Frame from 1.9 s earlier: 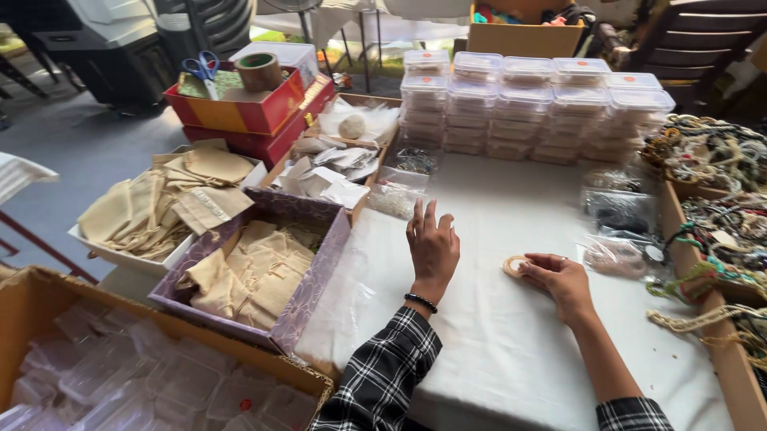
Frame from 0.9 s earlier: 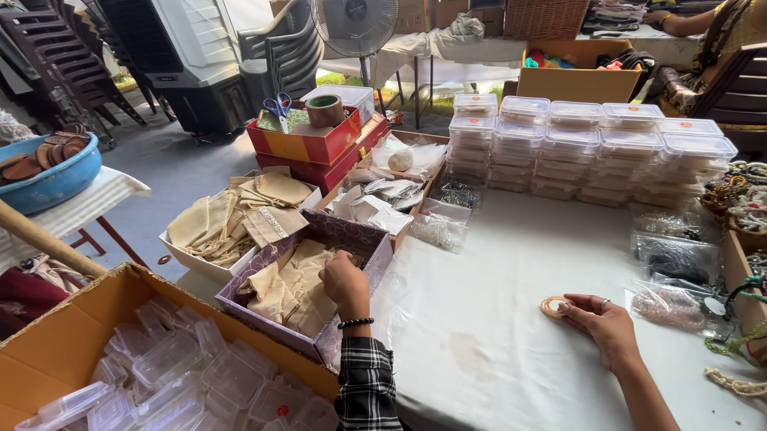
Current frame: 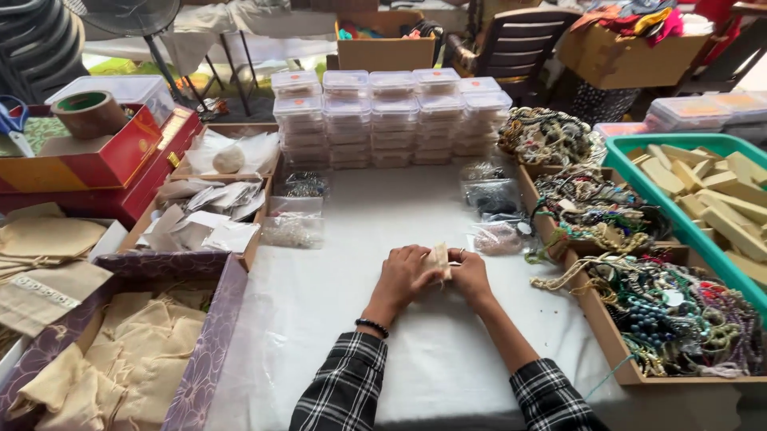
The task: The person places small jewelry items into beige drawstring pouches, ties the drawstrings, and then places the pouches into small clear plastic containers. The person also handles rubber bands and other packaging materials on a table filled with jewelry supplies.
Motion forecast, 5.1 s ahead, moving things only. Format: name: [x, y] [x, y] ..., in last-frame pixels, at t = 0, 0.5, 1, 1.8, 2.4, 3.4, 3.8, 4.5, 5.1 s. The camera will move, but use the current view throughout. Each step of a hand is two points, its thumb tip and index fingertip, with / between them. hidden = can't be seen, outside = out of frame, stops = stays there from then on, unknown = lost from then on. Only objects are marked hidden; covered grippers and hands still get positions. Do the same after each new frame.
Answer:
beige drawstring pouch: [437, 262] [408, 259] [394, 250] [407, 253] [403, 259] [474, 246] [427, 261] [442, 258] [426, 270]
left hand: [436, 272]/[427, 250] [379, 269]/[406, 242] [410, 262]/[402, 261] [422, 265]/[417, 264] [429, 268]/[425, 265] [382, 241]/[409, 245] [412, 257]/[416, 256] [415, 246]/[421, 236] [416, 249]/[419, 244]
right hand: [436, 268]/[435, 257] [445, 251]/[446, 241] [439, 253]/[442, 245] [434, 259]/[434, 257] [433, 264]/[433, 255] [492, 243]/[479, 224] [451, 261]/[437, 247] [455, 242]/[448, 243] [430, 269]/[427, 261]

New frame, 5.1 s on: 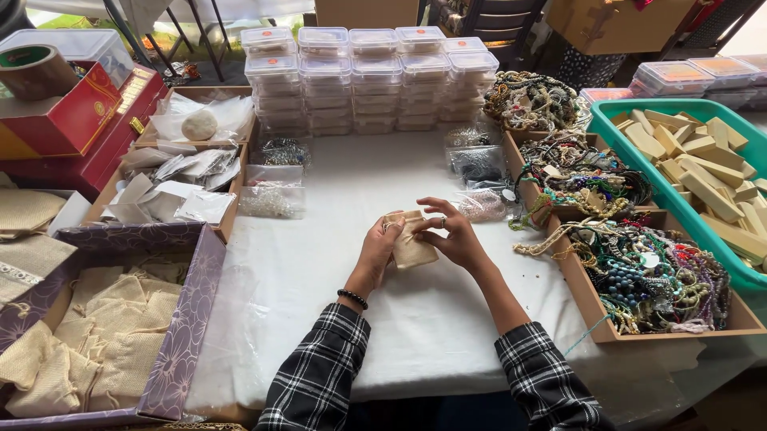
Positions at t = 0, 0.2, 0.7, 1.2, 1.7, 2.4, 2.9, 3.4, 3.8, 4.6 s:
beige drawstring pouch: [412, 241] [418, 248] [429, 238] [427, 234] [427, 237] [429, 231] [414, 225] stops
left hand: [402, 219]/[405, 215] [410, 220]/[414, 216] [405, 230]/[405, 226] [421, 231]/[425, 236] [415, 231]/[420, 230] [416, 224]/[423, 225] [403, 220]/[407, 220] [405, 219]/[407, 221] [403, 218]/[401, 213] [404, 227]/[403, 223]
right hand: [417, 240]/[414, 232] [420, 225]/[418, 222] [425, 224]/[429, 201] [426, 222]/[423, 213] [423, 227]/[418, 216] [429, 225]/[427, 220] [414, 245]/[411, 212] [415, 236]/[413, 226] stops

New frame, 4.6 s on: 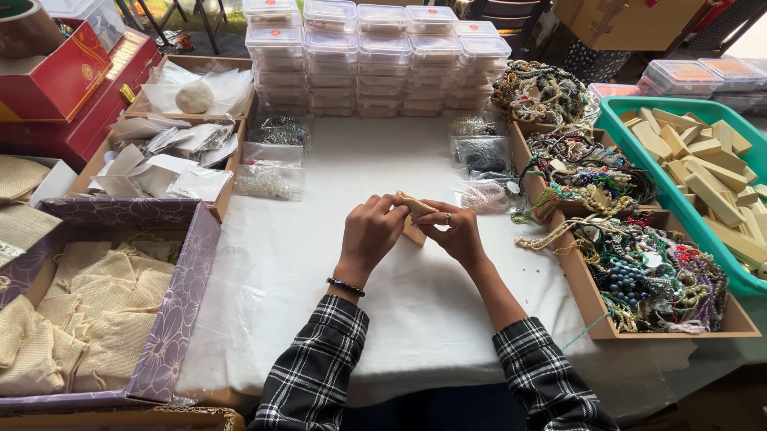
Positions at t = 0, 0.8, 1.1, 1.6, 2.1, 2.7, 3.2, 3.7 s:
left hand: [403, 215]/[403, 210] [401, 214]/[399, 208] [409, 216]/[404, 209] [405, 211]/[402, 210] [406, 216]/[414, 205] [402, 214]/[412, 218] [387, 213]/[415, 211] [409, 218]/[415, 212]
right hand: [418, 225]/[415, 218] [431, 215]/[430, 209] [436, 211]/[444, 189] [433, 215]/[431, 201] [433, 215]/[433, 211] [430, 232]/[426, 224] [428, 237]/[422, 227] [429, 235]/[424, 232]

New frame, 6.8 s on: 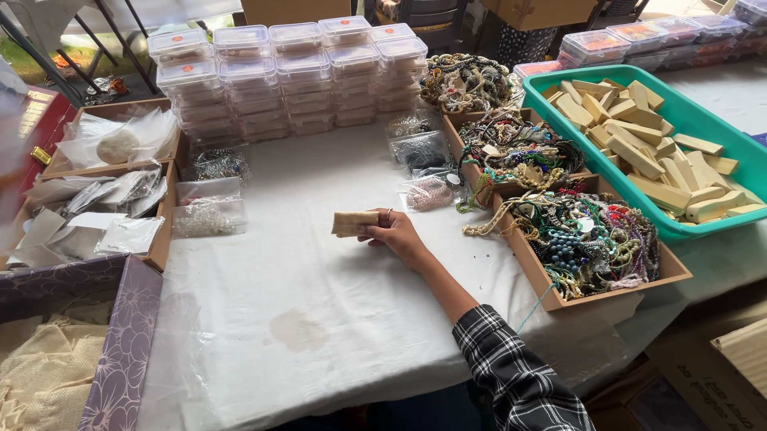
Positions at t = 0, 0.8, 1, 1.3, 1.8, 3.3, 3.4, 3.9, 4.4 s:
beige drawstring pouch: [355, 224] [356, 242] [362, 231] [392, 187] [390, 184] [373, 193] [367, 200] [355, 208] [377, 190]
small clear plastic container: hidden [339, 188] [341, 186] [351, 184] [349, 192] [342, 201] [340, 201] [330, 201] [330, 208]
right hand: [364, 228]/[361, 217] [362, 245]/[352, 237] [367, 234]/[359, 225] [391, 201]/[386, 193] [398, 189]/[397, 184] [380, 206]/[387, 197] [375, 211]/[379, 204] [360, 236]/[355, 226] [399, 188]/[393, 187]

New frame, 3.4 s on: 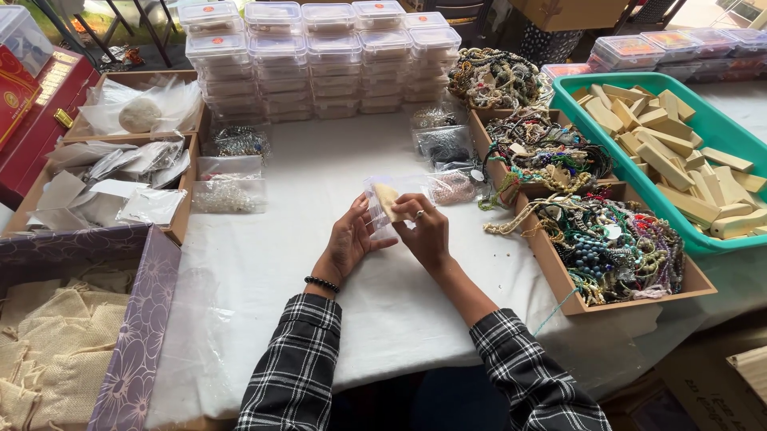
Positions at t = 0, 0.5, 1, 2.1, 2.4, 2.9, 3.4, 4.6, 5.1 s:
beige drawstring pouch: [388, 201] [374, 208] [398, 191] [388, 197] [383, 206] [380, 206] [376, 215] [378, 231] [378, 230]
small clear plastic container: [380, 208] [368, 208] [363, 216] [361, 249] stops
left hand: [364, 203]/[373, 189] [368, 206]/[368, 189] [364, 202]/[371, 188] [362, 209]/[348, 193] [365, 205]/[364, 184] [359, 196]/[358, 199] [353, 193]/[360, 196] [375, 204]/[380, 212] [382, 211]/[383, 212]
right hand: [394, 213]/[401, 206] [377, 237]/[374, 226] [420, 191]/[414, 189] [408, 196]/[400, 186] [403, 199]/[397, 189] [402, 210]/[396, 193] [403, 204]/[397, 197] [387, 219]/[387, 204] [395, 213]/[393, 179]

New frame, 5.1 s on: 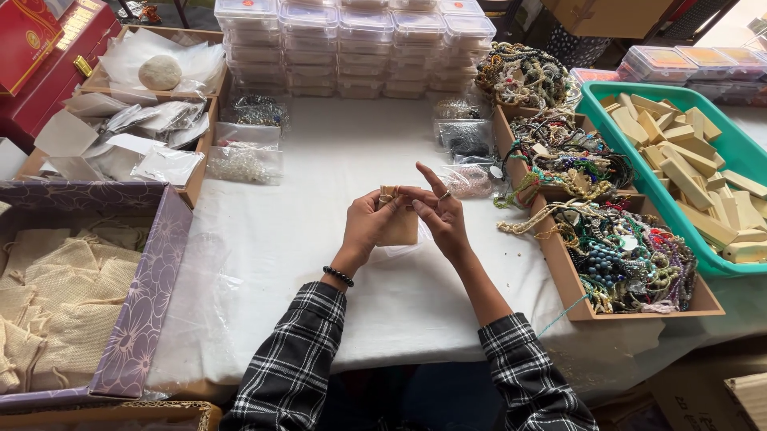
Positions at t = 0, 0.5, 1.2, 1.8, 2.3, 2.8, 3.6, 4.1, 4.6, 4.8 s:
left hand: [405, 197]/[404, 199] [386, 189]/[394, 193] [405, 199]/[379, 182] [400, 200]/[389, 195] [401, 207]/[393, 205] [386, 191]/[381, 193] [394, 193]/[390, 180] [393, 194]/[401, 190] [394, 198]/[407, 202] [392, 199]/[407, 199]
right hand: [417, 201]/[419, 166] [391, 223]/[395, 207] [420, 190]/[417, 190] [417, 192]/[416, 190] [421, 189]/[419, 190] [420, 195]/[421, 194] [422, 198]/[423, 180] [417, 207]/[415, 199] [422, 202]/[420, 194] [421, 202]/[420, 194]

